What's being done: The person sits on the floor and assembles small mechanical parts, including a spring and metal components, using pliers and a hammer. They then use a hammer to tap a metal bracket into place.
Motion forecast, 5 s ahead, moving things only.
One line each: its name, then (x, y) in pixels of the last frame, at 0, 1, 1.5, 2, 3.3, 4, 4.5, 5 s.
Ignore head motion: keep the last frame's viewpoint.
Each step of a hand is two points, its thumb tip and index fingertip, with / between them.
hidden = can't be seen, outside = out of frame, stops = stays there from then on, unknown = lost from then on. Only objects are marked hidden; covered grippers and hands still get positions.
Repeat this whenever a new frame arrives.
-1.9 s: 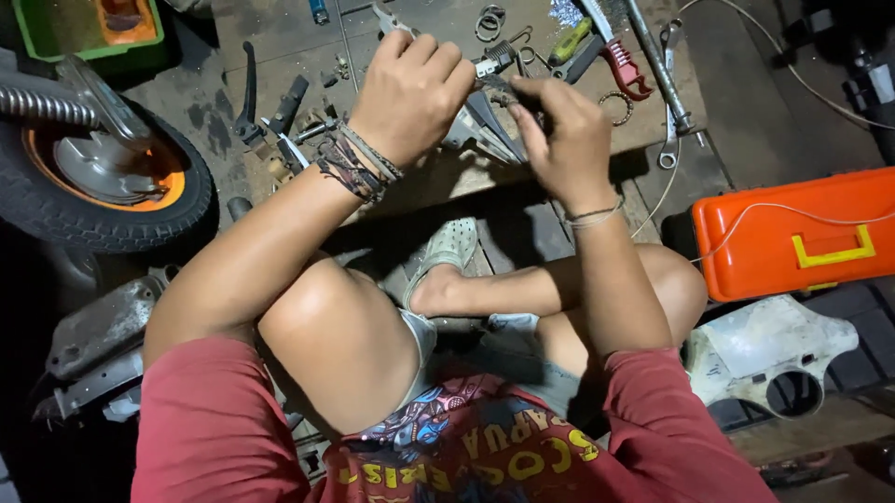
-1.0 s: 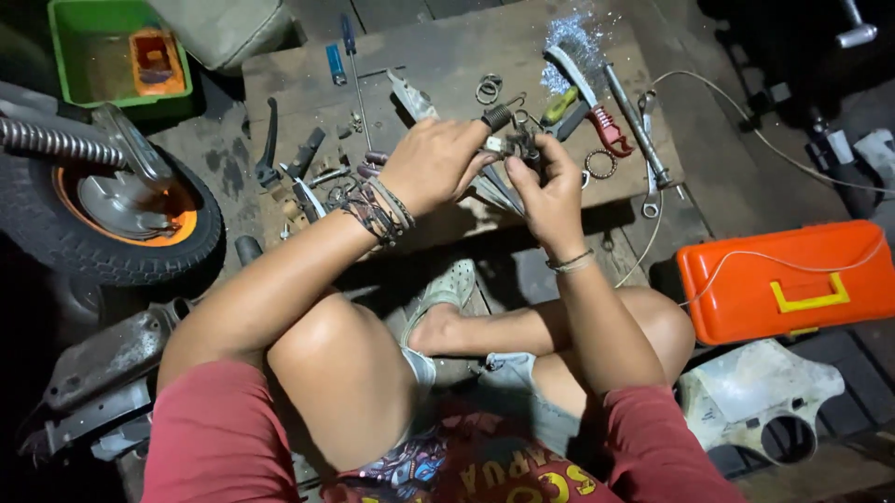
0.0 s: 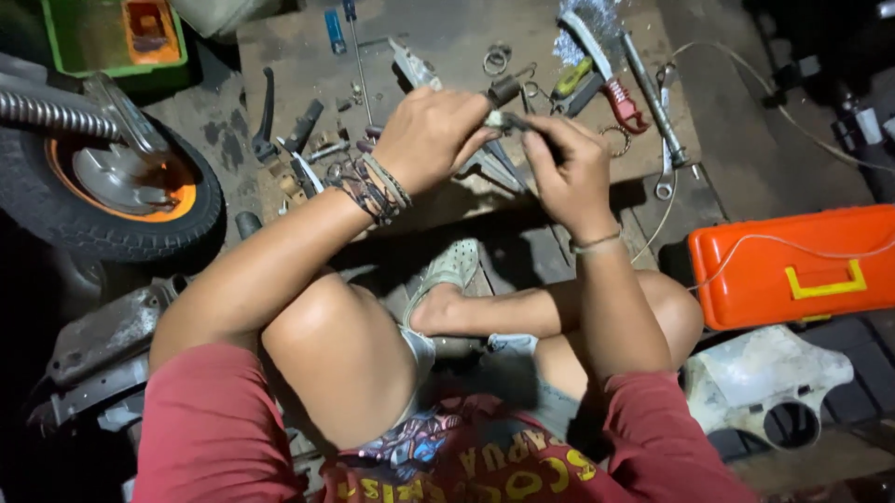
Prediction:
small switch with red and white wires: (498, 120) (499, 122) (515, 134) (516, 129) (515, 166) (520, 160) (513, 137) (520, 134)
left hand: (498, 127)/(474, 117) (484, 104)/(494, 147) (500, 137)/(492, 143) (502, 141)/(499, 142) (494, 167)/(495, 163) (504, 170)/(508, 136) (498, 135)/(508, 123) (497, 135)/(512, 123)
right hand: (531, 137)/(524, 121) (522, 136)/(519, 110) (532, 138)/(530, 130) (519, 148)/(523, 132) (532, 144)/(528, 139) (531, 138)/(518, 143) (528, 149)/(512, 142) (536, 147)/(529, 159)

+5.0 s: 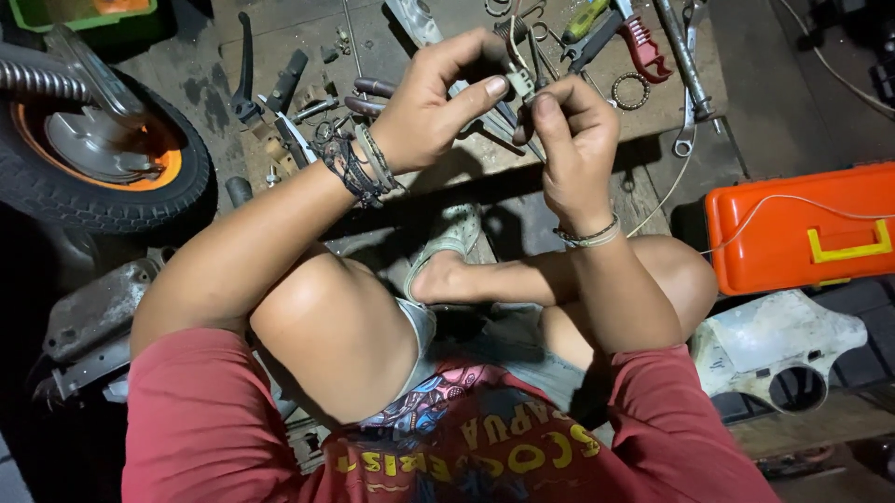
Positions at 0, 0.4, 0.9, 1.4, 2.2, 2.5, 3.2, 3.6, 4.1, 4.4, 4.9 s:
left hand: (497, 88)/(514, 72) (500, 90)/(503, 57) (501, 86)/(512, 56) (494, 86)/(504, 73) (493, 81)/(502, 72) (492, 81)/(502, 75) (493, 80)/(502, 72) (490, 83)/(505, 66) (478, 86)/(496, 80) stops
right hand: (542, 100)/(534, 115) (539, 105)/(535, 117) (515, 110)/(539, 111) (522, 94)/(527, 84) (536, 108)/(530, 77) (530, 112)/(533, 81) (522, 116)/(530, 77) (517, 115)/(529, 75) (509, 108)/(519, 80) stops

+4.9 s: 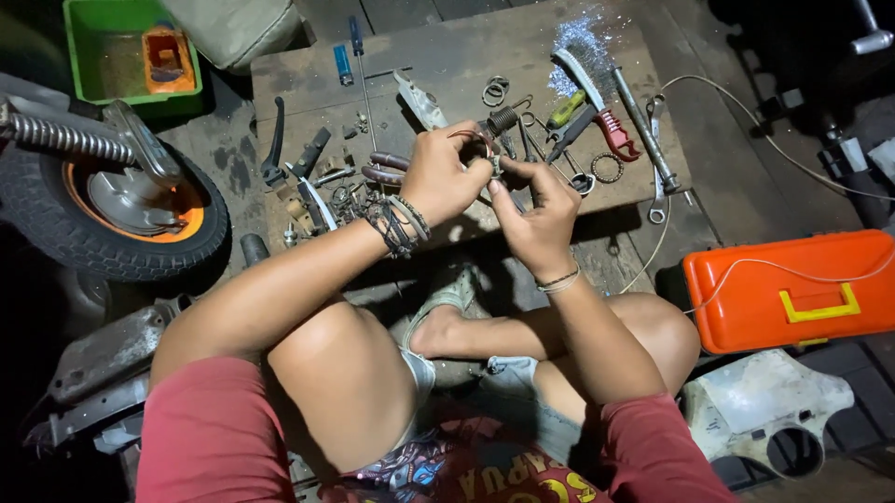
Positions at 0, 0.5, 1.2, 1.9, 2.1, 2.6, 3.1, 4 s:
left hand: (476, 164)/(487, 157) (473, 158)/(489, 153) (475, 165)/(488, 154) (475, 162)/(488, 147) (474, 164)/(485, 148) (477, 169)/(487, 157) (482, 162)/(487, 148) (500, 164)/(500, 157)
right hand: (496, 180)/(504, 161) (494, 181)/(505, 159) (497, 175)/(506, 154) (493, 173)/(506, 152) (495, 172)/(505, 150) (496, 178)/(505, 161) (497, 173)/(506, 154) (517, 181)/(524, 146)

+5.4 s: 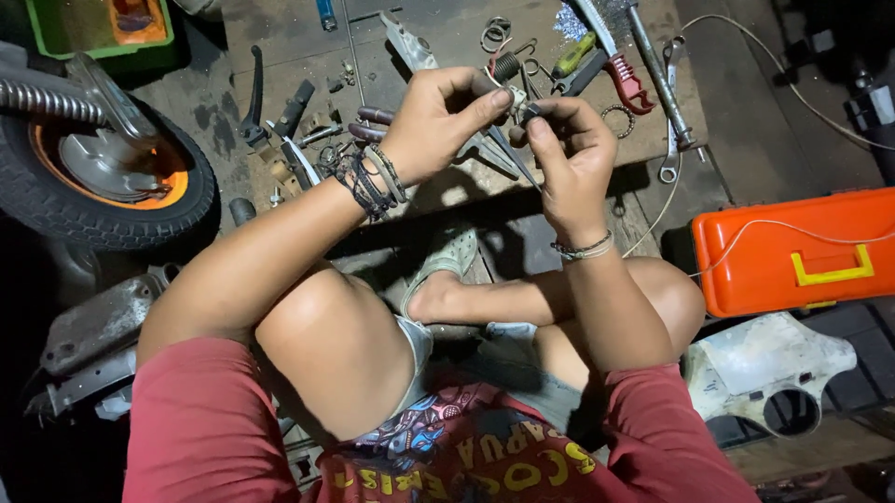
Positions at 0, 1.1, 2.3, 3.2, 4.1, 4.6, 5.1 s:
small switch with red and white wires: (519, 105) (510, 128) (511, 117) (561, 110) (552, 111) (548, 111) (632, 94)
left hand: (502, 99)/(500, 113) (519, 120)/(501, 157) (515, 122)/(491, 140) (477, 73)/(480, 52) (429, 50)/(444, 58) (443, 83)/(447, 76) (505, 103)/(502, 94)
right hand: (535, 126)/(535, 111) (500, 147)/(505, 153) (521, 122)/(507, 155) (580, 85)/(566, 93) (527, 131)/(538, 125) (536, 117)/(552, 120) (627, 106)/(615, 98)

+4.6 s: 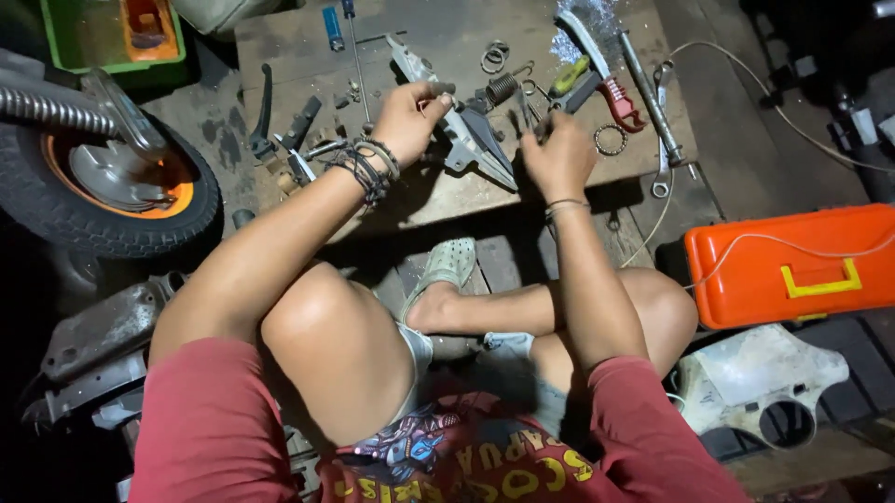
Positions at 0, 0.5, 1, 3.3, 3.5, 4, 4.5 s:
small switch with red and white wires: (543, 129) (620, 115) (646, 127) hidden hidden hidden hidden
left hand: (444, 101)/(448, 95) (502, 121)/(499, 112) (506, 119)/(507, 98) (437, 107)/(421, 106) (436, 101)/(423, 111) (448, 93)/(428, 112) (457, 91)/(428, 129)
right hand: (531, 135)/(546, 137) (615, 125)/(605, 118) (648, 137)/(653, 123) unknown

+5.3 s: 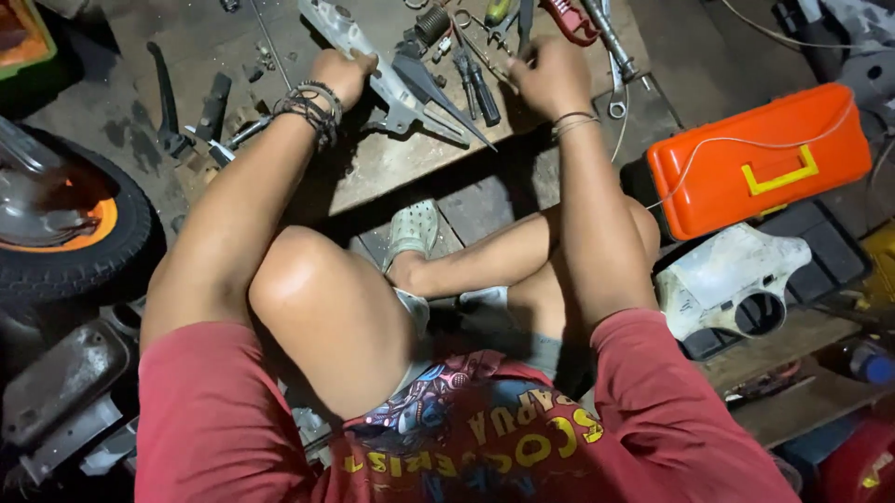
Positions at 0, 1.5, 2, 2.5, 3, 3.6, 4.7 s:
long silver metal bracket: (387, 87) (328, 48) (253, 34) outside (232, 11) (265, 62) (265, 70)
black-handled screwdriver: (478, 84) (462, 37) outside outside (345, 25) (347, 72) (346, 83)
left hand: (370, 60)/(364, 77) (330, 52)/(310, 21) (257, 27)/(259, 26) (265, 13)/outside outside (284, 56)/(268, 20) (284, 71)/(274, 47)
right hand: (514, 65)/(527, 65) (469, 29)/(456, 12) (388, 6)/outside outside (283, 10)/outside (289, 63)/(300, 33) (308, 76)/(306, 64)

